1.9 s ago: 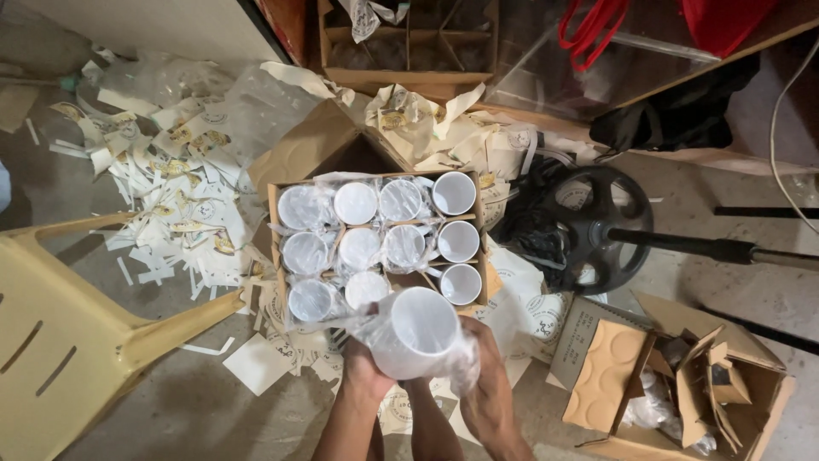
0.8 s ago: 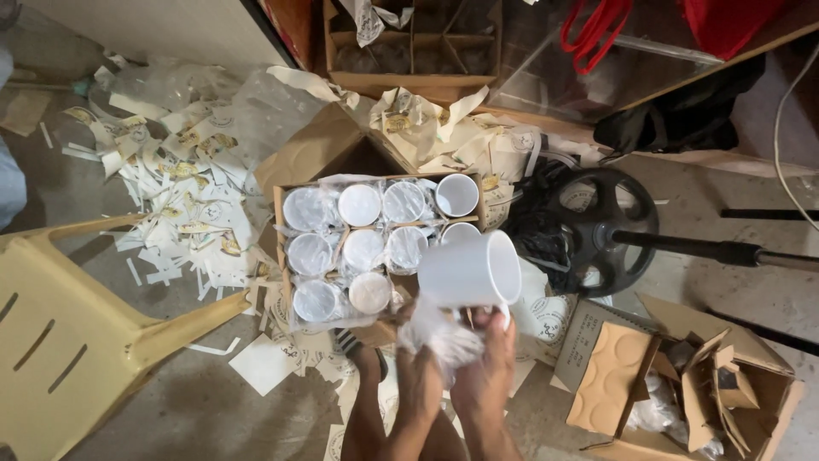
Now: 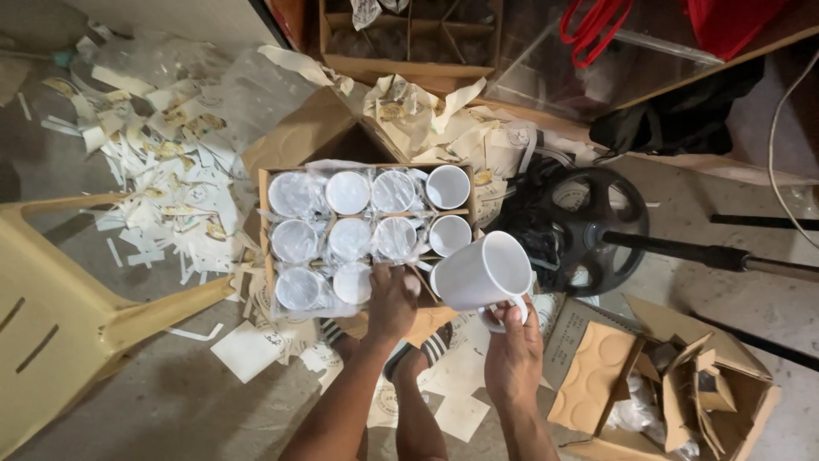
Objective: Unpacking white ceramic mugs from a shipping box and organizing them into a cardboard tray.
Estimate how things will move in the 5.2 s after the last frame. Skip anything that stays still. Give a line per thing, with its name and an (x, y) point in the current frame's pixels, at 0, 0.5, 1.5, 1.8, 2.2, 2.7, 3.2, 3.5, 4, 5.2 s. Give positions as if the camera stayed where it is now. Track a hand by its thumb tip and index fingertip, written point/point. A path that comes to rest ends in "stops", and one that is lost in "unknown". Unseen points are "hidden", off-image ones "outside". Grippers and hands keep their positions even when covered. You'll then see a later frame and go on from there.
white ceramic mug: (482, 271) (480, 293) (400, 280) (395, 284) (403, 282) stops
white ceramic mug: (394, 238) (394, 238) (394, 238) (394, 238) (394, 238) (400, 236) (397, 299) (401, 306) (416, 317) (486, 255)
clear plastic bag: (394, 238) (394, 238) (394, 238) (394, 238) (394, 238) (399, 236) (401, 308) (403, 315) (416, 324) (449, 267)
left hand: (410, 289)/(396, 269) (406, 288)/(398, 273) (373, 334)/(359, 308) (372, 343)/(360, 317) (381, 329)/(373, 309) (368, 304)/(369, 295) (354, 273)/(394, 267) (362, 276)/(397, 271) (370, 275)/(395, 278) (382, 254)/(392, 248)
right hand: (517, 310)/(509, 287) (516, 329)/(507, 300) (396, 307)/(409, 246) (379, 313)/(396, 252) (386, 254)/(401, 218) (387, 261)/(401, 245) (416, 360)/(432, 314) (440, 315)/(443, 296) (450, 315)/(436, 296) (492, 247)/(487, 221)

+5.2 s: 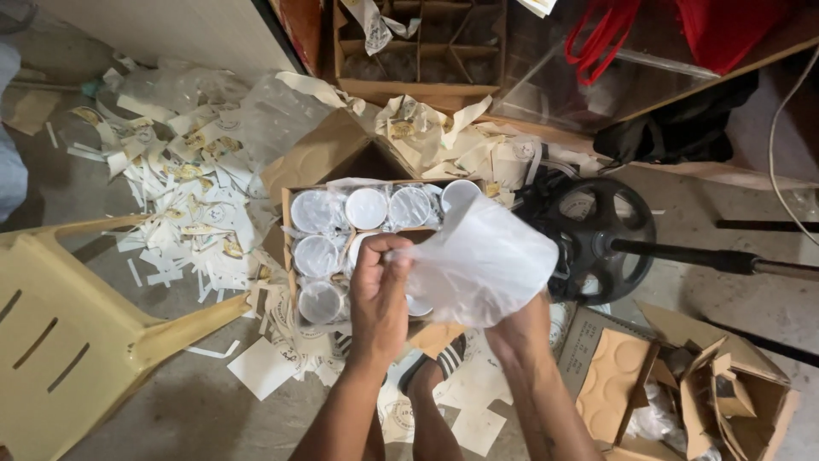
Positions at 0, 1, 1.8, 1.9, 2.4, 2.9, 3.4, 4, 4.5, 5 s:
white ceramic mug: (496, 259) (512, 230) (480, 277) (464, 270) (423, 243) (416, 239) stops
white ceramic mug: (409, 207) (409, 207) (409, 207) (409, 207) (409, 207) (409, 207) (423, 196) (411, 260) (435, 271) (455, 290)
clear plastic bag: (463, 269) (440, 310) hidden hidden hidden hidden hidden hidden hidden hidden
clear plastic bag: (409, 207) (409, 207) (409, 207) (409, 207) (409, 207) (409, 207) (423, 196) (414, 264) (441, 263) (455, 287)
left hand: (402, 258)/(409, 253) (453, 303)/(445, 295) (416, 255)/(414, 241) (416, 253)/(416, 240) (400, 272)/(400, 244) (407, 268)/(398, 246) (391, 264)/(387, 246) (369, 207)/(415, 214) (397, 226)/(443, 224) (411, 237)/(452, 237)
right hand: (501, 252)/(496, 228) (514, 241)/(518, 222) (509, 276)/(494, 269) (497, 265)/(484, 260) (443, 235)/(446, 246) (427, 223)/(433, 213) (437, 200)/(450, 194) (445, 251)/(446, 223) (469, 287)/(478, 275) (505, 271)/(503, 253)

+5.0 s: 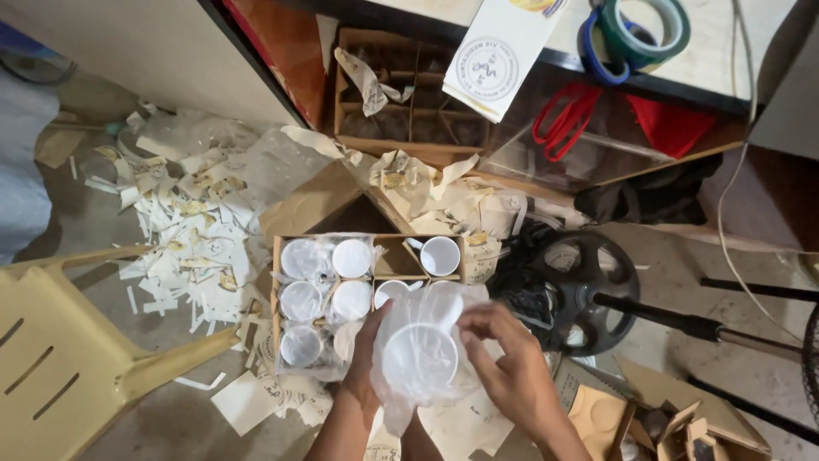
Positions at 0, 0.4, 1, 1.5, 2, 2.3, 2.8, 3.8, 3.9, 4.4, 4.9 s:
white ceramic mug: (420, 353) (398, 355) (419, 333) (441, 273) (488, 304) (491, 327) (427, 255) (406, 243) (403, 249) (396, 252) (395, 255)
clear plastic bag: (420, 351) (400, 351) (378, 329) (407, 345) (375, 266) (397, 248) hidden hidden hidden hidden hidden
left hand: (384, 300)/(423, 300) (385, 308)/(417, 312) (335, 284)/(360, 293) (425, 358)/(426, 328) (378, 280)/(377, 266) (403, 257)/(399, 241) (394, 270)/(400, 256) (346, 365)/(340, 334) (348, 363)/(344, 334) (360, 355)/(357, 331) (341, 352)/(339, 334)
right hand: (461, 340)/(461, 323) (435, 387)/(436, 324) (449, 347)/(450, 353) (450, 314)/(445, 301) (500, 334)/(488, 327) (505, 355)/(496, 348) (447, 274)/(437, 281) (425, 253)/(434, 255) (420, 250)/(431, 260) (408, 260)/(424, 261) (388, 307)/(389, 300)

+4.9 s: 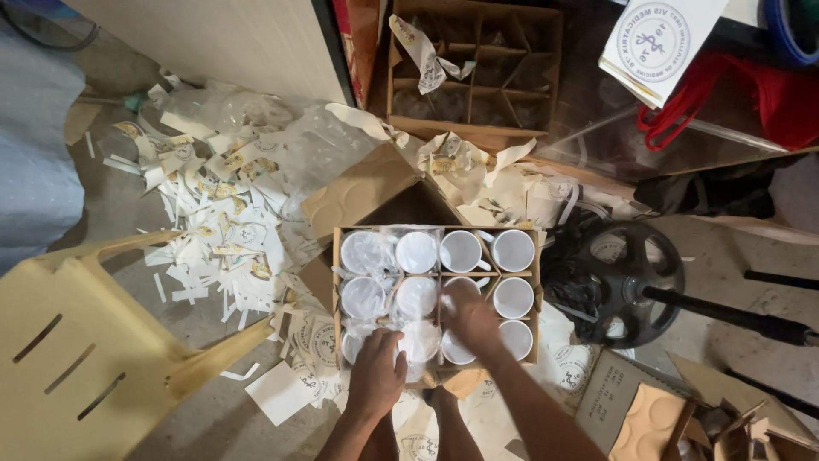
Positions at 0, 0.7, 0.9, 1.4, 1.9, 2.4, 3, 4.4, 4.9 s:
white ceramic mug: (418, 341) (406, 348) (405, 352) (407, 361) (452, 352) (483, 381) (500, 378) (466, 349) (438, 389)
clear plastic bag: (418, 341) (404, 352) (403, 357) (404, 368) (458, 364) (502, 394) (452, 359) (409, 330) hidden
left hand: (404, 353)/(400, 333) (390, 356)/(386, 337) (391, 354)/(388, 336) (386, 340)/(385, 328) (396, 350)/(428, 325) (417, 332)/(465, 322) (403, 325)/(427, 311) (405, 342)/(402, 323) (400, 347)/(412, 350)
right hand: (447, 304)/(447, 296) (425, 355)/(400, 326) (422, 355)/(398, 330) (430, 354)/(410, 336) (446, 415)/(493, 351) (525, 383)/(550, 356) (535, 379)/(520, 364) (499, 366)/(487, 354) (461, 363)/(445, 355)

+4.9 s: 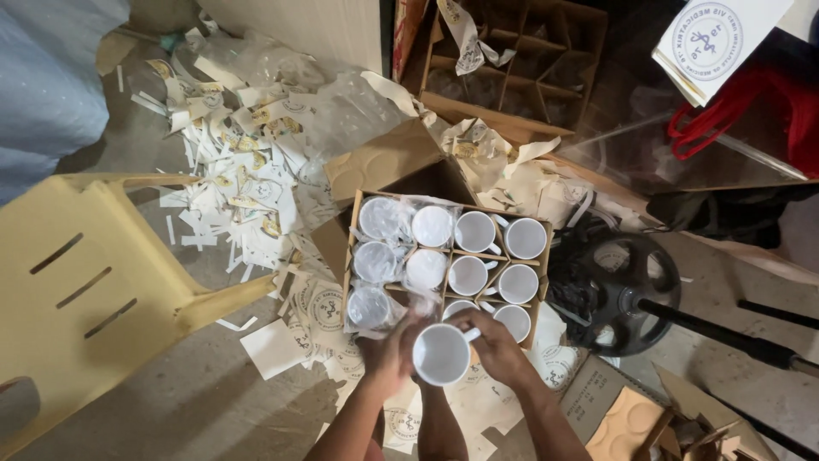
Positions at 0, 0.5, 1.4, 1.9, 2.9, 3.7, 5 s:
white ceramic mug: (442, 352) (425, 325) (433, 315) stops
white ceramic mug: (426, 269) (426, 269) (430, 269) (430, 270) (521, 327) (601, 267) (448, 309)
clear plastic bag: (426, 269) (426, 269) (428, 269) (426, 270) (533, 342) (503, 341) hidden
left hand: (406, 312)/(415, 318) (398, 332)/(399, 310) (399, 315)/(398, 307) (392, 311)/(396, 304) (464, 272)/(514, 272) (498, 362)/(501, 338) (406, 298)/(430, 300)
right hand: (465, 333)/(450, 323) (420, 352)/(439, 286) (413, 283)/(441, 250) (419, 289)/(443, 245) (574, 328)/(577, 305) (602, 329)/(583, 326) (464, 364)/(464, 350)

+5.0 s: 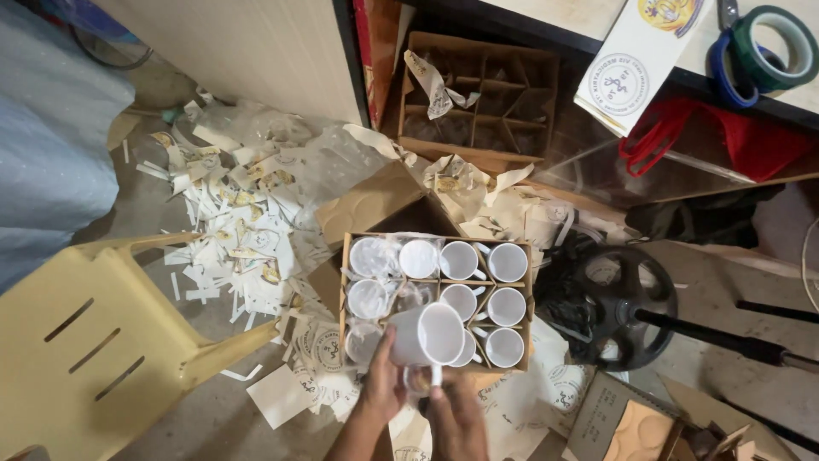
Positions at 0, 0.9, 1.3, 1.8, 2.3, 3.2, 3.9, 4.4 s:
white ceramic mug: (426, 337) (416, 306) stops
white ceramic mug: (418, 259) (418, 259) (417, 262) (423, 258) (430, 280) (503, 329) (540, 315) hidden
clear plastic bag: (418, 259) (418, 259) (415, 260) (419, 252) (435, 275) (443, 336) (405, 274) (414, 254)
left hand: (386, 329)/(412, 331) (405, 355)/(410, 358) (424, 342)/(430, 345) (409, 318)/(415, 323) (394, 304)/(415, 301) (402, 317)/(415, 306) (414, 286)/(393, 273) (442, 281)/(436, 278)
right hand: (442, 388)/(443, 375) (395, 307)/(439, 286) (411, 280)/(416, 248) (412, 278)/(412, 243) (437, 314)/(469, 273) (525, 367)/(507, 351) (560, 363)/(537, 351) unknown

